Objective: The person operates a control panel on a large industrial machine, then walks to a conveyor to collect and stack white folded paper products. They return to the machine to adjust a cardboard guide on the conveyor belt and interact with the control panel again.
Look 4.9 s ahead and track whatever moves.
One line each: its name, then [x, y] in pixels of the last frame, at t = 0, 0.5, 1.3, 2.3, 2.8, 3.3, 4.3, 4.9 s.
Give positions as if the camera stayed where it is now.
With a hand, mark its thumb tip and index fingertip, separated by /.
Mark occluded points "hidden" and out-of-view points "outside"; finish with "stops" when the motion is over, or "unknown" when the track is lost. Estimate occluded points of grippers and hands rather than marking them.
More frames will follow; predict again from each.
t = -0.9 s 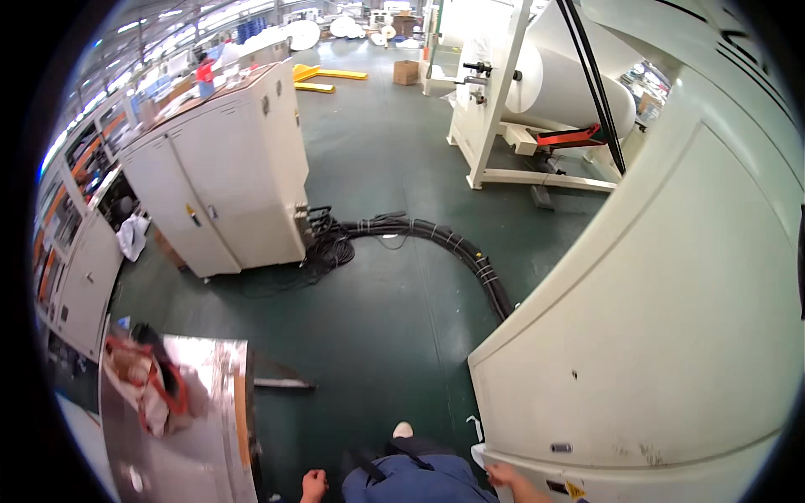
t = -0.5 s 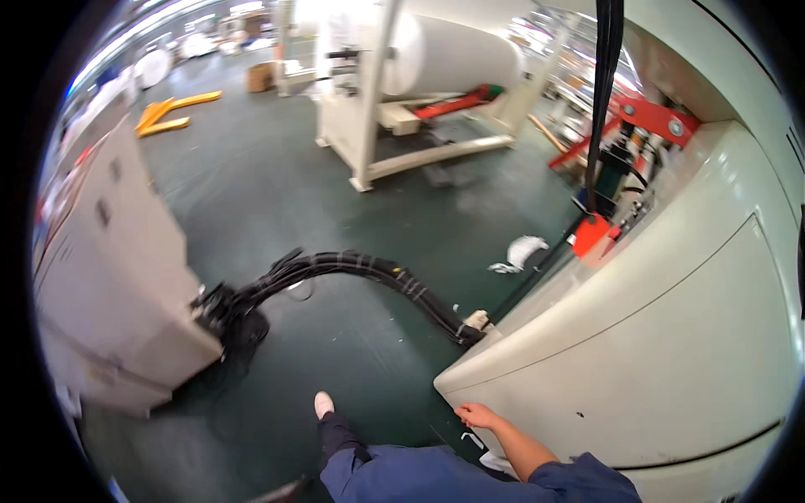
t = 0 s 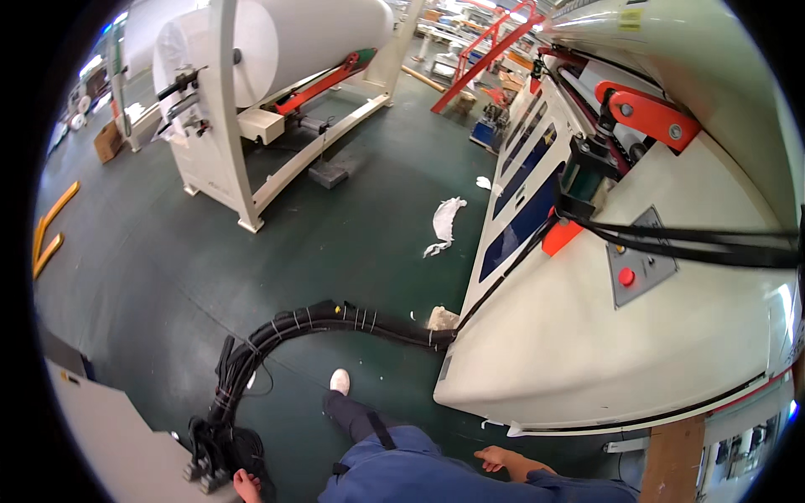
left hand: [240, 472]/[246, 476] [256, 401]/[256, 406] [231, 301]/[229, 306] [230, 302]/[229, 309] [226, 308]/[226, 315] [224, 309]/[224, 316] [221, 301]/[220, 306] [237, 291]/[234, 295]
right hand: [473, 451]/[478, 458] [397, 343]/[399, 347] [363, 405]/[363, 412] [367, 381]/[364, 393] [365, 358]/[366, 373] [371, 365]/[372, 378] [346, 391]/[345, 401] [337, 425]/[333, 432]

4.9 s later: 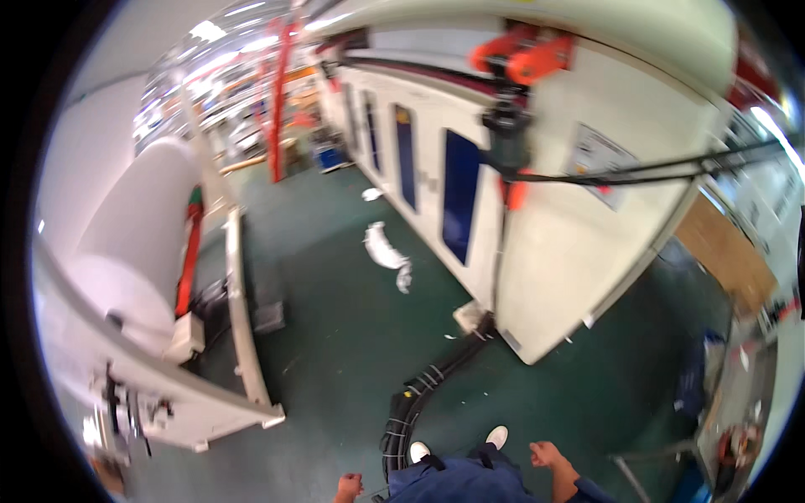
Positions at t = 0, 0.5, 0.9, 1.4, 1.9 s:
left hand: [360, 474]/[360, 478] [427, 441]/[422, 443] [537, 404]/[531, 407] [577, 364]/[573, 364] [633, 317]/[629, 320]
right hand: [530, 444]/[530, 449] [579, 477]/[573, 483] [606, 482]/[597, 488] [678, 408]/[674, 413] [732, 357]/[733, 359]

